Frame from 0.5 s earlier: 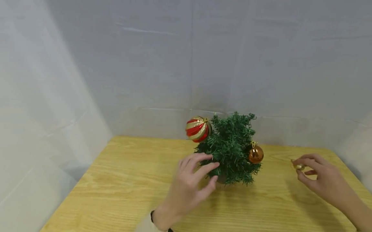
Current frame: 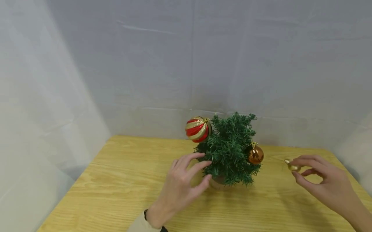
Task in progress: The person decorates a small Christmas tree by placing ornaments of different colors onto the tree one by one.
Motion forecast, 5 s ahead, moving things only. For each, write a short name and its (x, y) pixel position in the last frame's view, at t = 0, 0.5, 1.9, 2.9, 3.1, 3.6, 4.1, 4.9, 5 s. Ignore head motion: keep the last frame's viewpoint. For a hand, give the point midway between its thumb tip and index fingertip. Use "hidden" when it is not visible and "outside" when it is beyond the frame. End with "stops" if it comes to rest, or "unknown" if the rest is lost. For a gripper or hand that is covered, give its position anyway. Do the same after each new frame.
small gold ball ornament: (294, 167) (290, 169) (268, 174) (247, 178) (245, 177) (245, 177) (243, 180) stops
left hand: (206, 168) (205, 170) (204, 170) (226, 180) (226, 179) (226, 177) (226, 176) (223, 180) (223, 180)
right hand: (284, 170) (284, 172) (264, 178) (243, 181) (241, 180) stops

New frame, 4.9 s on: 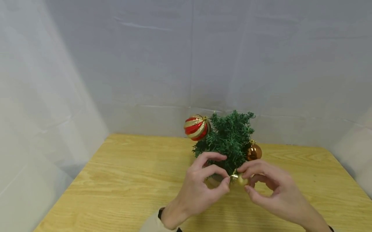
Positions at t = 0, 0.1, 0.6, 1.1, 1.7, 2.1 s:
small gold ball ornament: (242, 180) (242, 180) (253, 182) (255, 186) (227, 184) (226, 174)
left hand: (221, 178) (222, 178) (218, 178) (217, 176) (215, 163) (215, 151)
right hand: (239, 182) (238, 180) (236, 180) (229, 181) (231, 165) (232, 153)

